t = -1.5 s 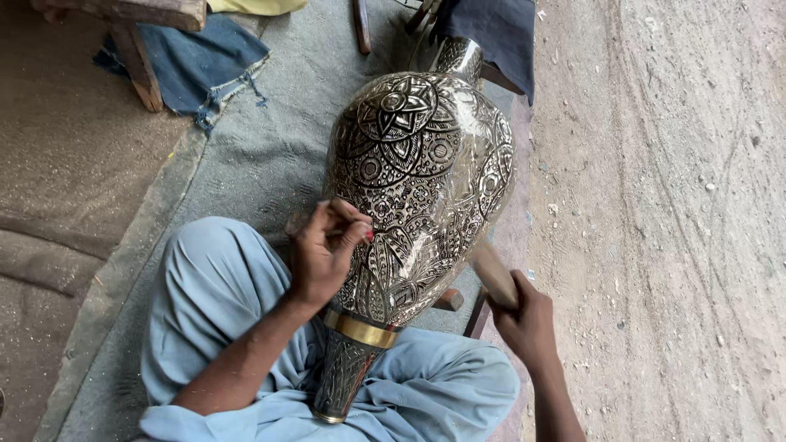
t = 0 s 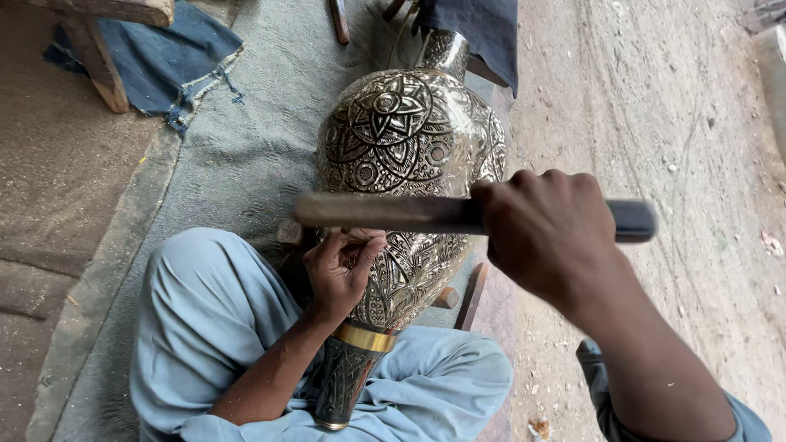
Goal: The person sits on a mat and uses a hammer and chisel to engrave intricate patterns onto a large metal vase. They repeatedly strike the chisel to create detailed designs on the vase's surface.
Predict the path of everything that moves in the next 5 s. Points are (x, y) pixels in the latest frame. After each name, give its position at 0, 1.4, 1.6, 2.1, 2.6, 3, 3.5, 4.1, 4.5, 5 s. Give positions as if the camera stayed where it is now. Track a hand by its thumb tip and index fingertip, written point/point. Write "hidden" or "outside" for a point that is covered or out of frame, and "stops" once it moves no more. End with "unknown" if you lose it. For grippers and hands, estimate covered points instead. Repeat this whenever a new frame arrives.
flat wooden mallet stick: (473, 215) (392, 194) (464, 234) (435, 232) (395, 216) (396, 220) (444, 228) (439, 227) (436, 233) (442, 255)
left hand: (376, 241)/(372, 235) (377, 242)/(371, 236) (378, 244)/(376, 237) (379, 245)/(374, 235) (382, 248)/(376, 239) (383, 249)/(377, 243) (382, 251)/(379, 243) (390, 252)/(385, 244) (385, 253)/(380, 242) (385, 258)/(377, 242)
right hand: (494, 209)/(474, 214) (507, 230)/(490, 193) (505, 234)/(492, 217) (497, 233)/(480, 228) (494, 231)/(484, 234) (500, 239)/(487, 240) (516, 242)/(501, 223) (511, 237)/(498, 233) (523, 254)/(507, 244) (525, 263)/(509, 250)

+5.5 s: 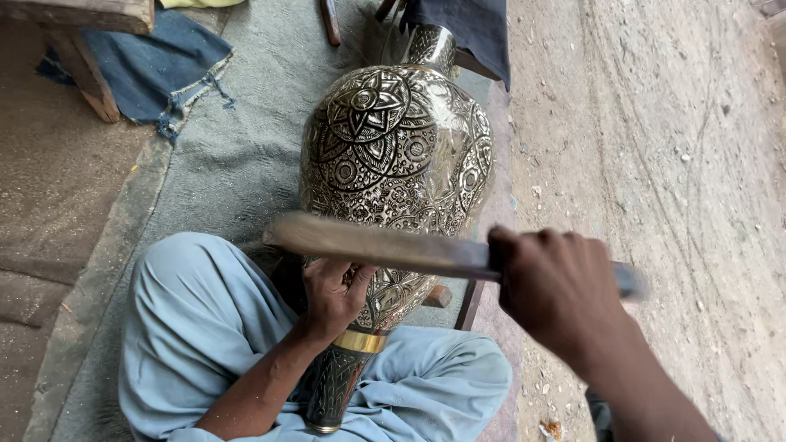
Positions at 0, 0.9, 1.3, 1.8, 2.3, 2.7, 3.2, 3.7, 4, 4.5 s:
flat wooden mallet stick: (448, 255) (431, 246) (505, 253) (477, 268) (507, 268) (435, 268) (448, 289) (466, 312) (505, 352) (474, 314)
small metal chisel: hidden (362, 263) (365, 262) (371, 272) (373, 274) hidden hidden hidden (277, 205) (351, 225)
left hand: (376, 264)/(374, 252) (381, 270)/(378, 265) (384, 271)/(381, 266) (385, 275)/(382, 271) (385, 279)/(385, 267) (387, 283)/(386, 273) (387, 286)/(387, 277) (397, 291)/(395, 276) (296, 213)/(287, 195) (357, 240)/(356, 228)
right hand: (517, 273)/(502, 256) (507, 280)/(493, 256) (494, 273)/(488, 270) (510, 286)/(487, 256) (528, 288)/(505, 276) (521, 296)/(507, 277) (521, 315)/(511, 286) (529, 321)/(528, 314) (467, 349)/(473, 341) (441, 353)/(448, 357)

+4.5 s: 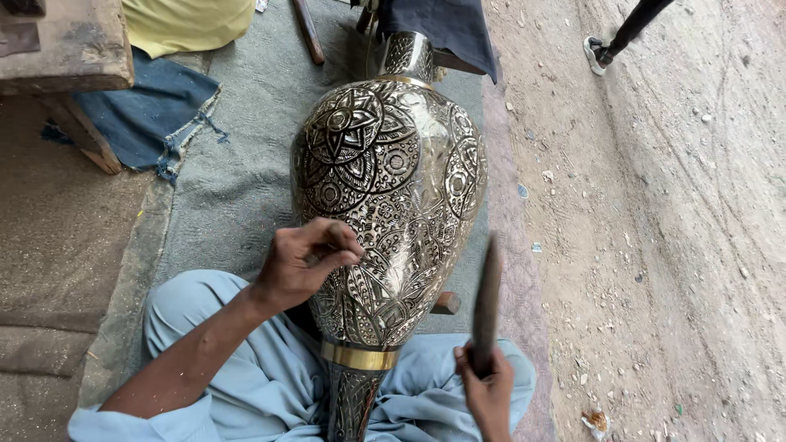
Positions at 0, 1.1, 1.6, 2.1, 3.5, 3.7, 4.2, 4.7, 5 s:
flat wooden mallet stick: (486, 307) (454, 221) (416, 243) (393, 235) (384, 249) (378, 252) (523, 239) (481, 252) (517, 279)
small metal chisel: (344, 238) (358, 246) (350, 252) (342, 253) hidden hidden (313, 236) (398, 234) (403, 242)
left hand: (352, 253)/(349, 241) (360, 262)/(363, 246) (359, 269)/(360, 253) (353, 268)/(352, 258) (355, 277)/(356, 268) (353, 279)/(353, 260) (330, 251)/(329, 235) (388, 253)/(408, 227) (390, 251)/(415, 238)
right hand: (458, 350)/(465, 352) (508, 285)/(502, 266) (494, 271)/(478, 253) (489, 258)/(478, 252) (494, 250)/(481, 253) (487, 250)/(474, 252) (490, 288)/(488, 282) (510, 311)/(513, 300) (503, 317)/(516, 316)

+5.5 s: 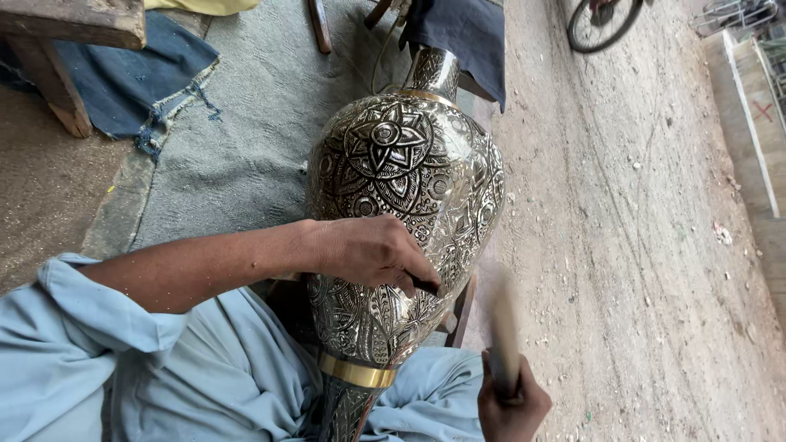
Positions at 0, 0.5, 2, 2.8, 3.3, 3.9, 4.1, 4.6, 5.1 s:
flat wooden mallet stick: (502, 334) (470, 333) (492, 314) (482, 290) (536, 287) (481, 262) (447, 255) (454, 213) (470, 250)
small metal chisel: (426, 286) (427, 303) (416, 284) (407, 276) (405, 275) (393, 268) (387, 267) (380, 260) (373, 261)
left hand: (415, 295)/(444, 292) (411, 301)/(419, 302) (401, 299)/(430, 287) (399, 294)/(420, 276) (395, 292)/(413, 271) (392, 288)/(397, 269) (390, 285)/(394, 269) (386, 284)/(390, 264) (384, 284)/(386, 267)
right hand: (486, 361)/(497, 354) (481, 362)/(489, 346) (512, 347)/(516, 335) (527, 334)/(526, 322) (522, 333)/(520, 315) (532, 318)/(528, 297) (537, 303)/(524, 285) (544, 282)/(531, 269) (558, 276)/(540, 263)

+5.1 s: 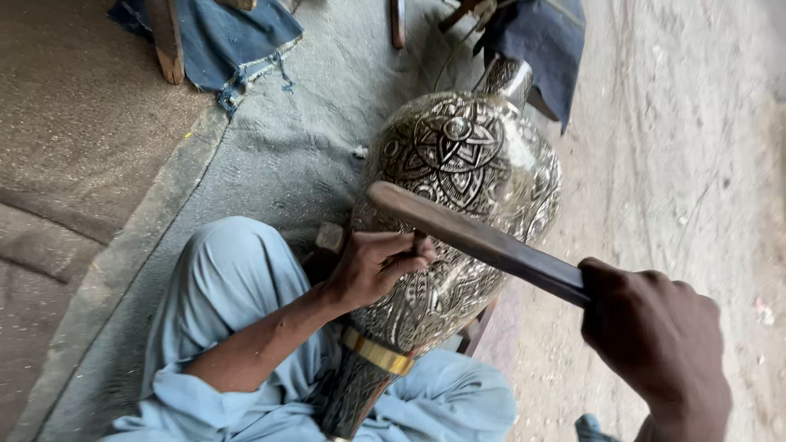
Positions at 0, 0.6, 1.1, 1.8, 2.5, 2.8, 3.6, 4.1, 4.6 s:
flat wooden mallet stick: (510, 252) (499, 229) (525, 285) (511, 306) (599, 354) (508, 303) (506, 287) (572, 301) (501, 294)
small metal chisel: (419, 242) (412, 241) (470, 254) (482, 274) (484, 278) (476, 270) (452, 245) (461, 254) (405, 206)
left hand: (424, 265)/(429, 250) (420, 265)/(419, 256) (474, 277)/(486, 257) (469, 277)/(494, 274) (466, 279)/(491, 282) (460, 282)/(487, 281) (453, 269)/(476, 253) (449, 271)/(471, 251) (410, 220)/(409, 208)
right hand: (593, 290)/(576, 275) (596, 277)/(572, 267) (503, 325)/(511, 332) (513, 356)/(522, 354) (513, 348)/(520, 343) (511, 345)/(518, 339) (529, 344)/(536, 333) (546, 328)/(551, 314) (522, 354)/(529, 346)

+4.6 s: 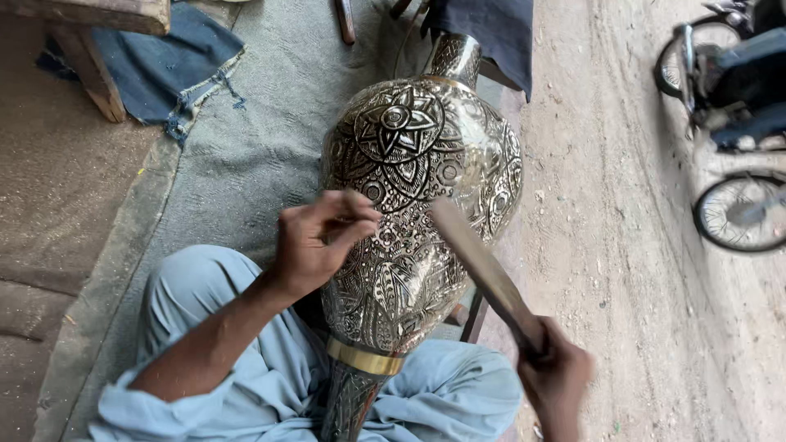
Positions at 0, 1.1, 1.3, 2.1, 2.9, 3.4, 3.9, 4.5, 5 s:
flat wooden mallet stick: (489, 280) (401, 261) (445, 295) (419, 286) (402, 285) (418, 283) (407, 300) (485, 236) (429, 271)
small metal chisel: (364, 211) (349, 284) (348, 287) (342, 301) (345, 305) (350, 300) (352, 299) stops
left hand: (370, 225)/(368, 212) (359, 290)/(354, 282) (362, 291)/(358, 282) (365, 298)/(360, 286) (371, 302)/(368, 290) (374, 306)/(370, 296) (374, 310)/(373, 296) (377, 304)/(373, 297) (377, 313)/(375, 300)
right hand: (517, 339)/(523, 329) (507, 299)/(497, 272) (509, 299)/(486, 277) (502, 291)/(493, 297) (510, 300)/(494, 298) (531, 300)/(523, 305) (528, 322)/(504, 307) (544, 315)/(519, 297) (535, 329)/(522, 316)

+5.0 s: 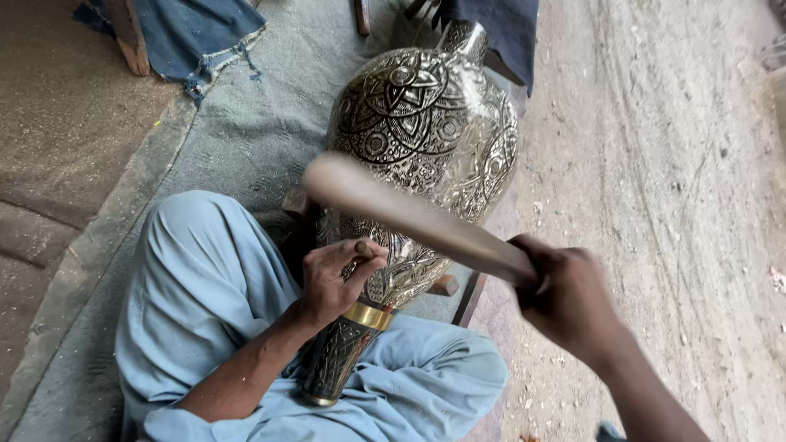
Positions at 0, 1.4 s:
flat wooden mallet stick: (430, 226) (453, 261)
right hand: (525, 278)/(513, 267) (528, 302)/(519, 280)

